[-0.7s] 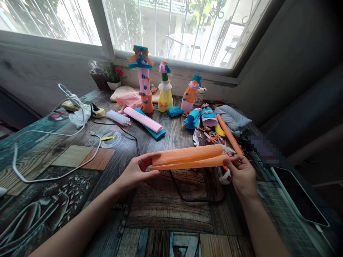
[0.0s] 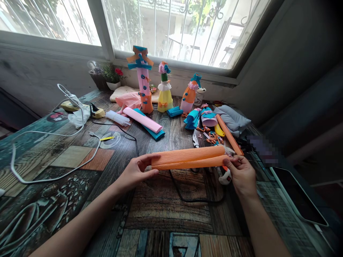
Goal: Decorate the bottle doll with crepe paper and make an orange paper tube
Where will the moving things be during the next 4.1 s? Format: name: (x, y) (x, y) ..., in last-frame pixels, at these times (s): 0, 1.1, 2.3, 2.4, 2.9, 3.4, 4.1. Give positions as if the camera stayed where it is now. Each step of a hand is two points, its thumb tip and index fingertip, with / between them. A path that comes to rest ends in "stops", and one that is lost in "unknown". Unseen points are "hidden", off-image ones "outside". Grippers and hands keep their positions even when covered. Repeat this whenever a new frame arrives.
right hand: (225, 159)/(234, 161) (224, 159)/(233, 162) (224, 158)/(231, 158) (224, 158)/(230, 158) (222, 158)/(225, 154) (224, 158)/(220, 155) (226, 159)/(225, 157)

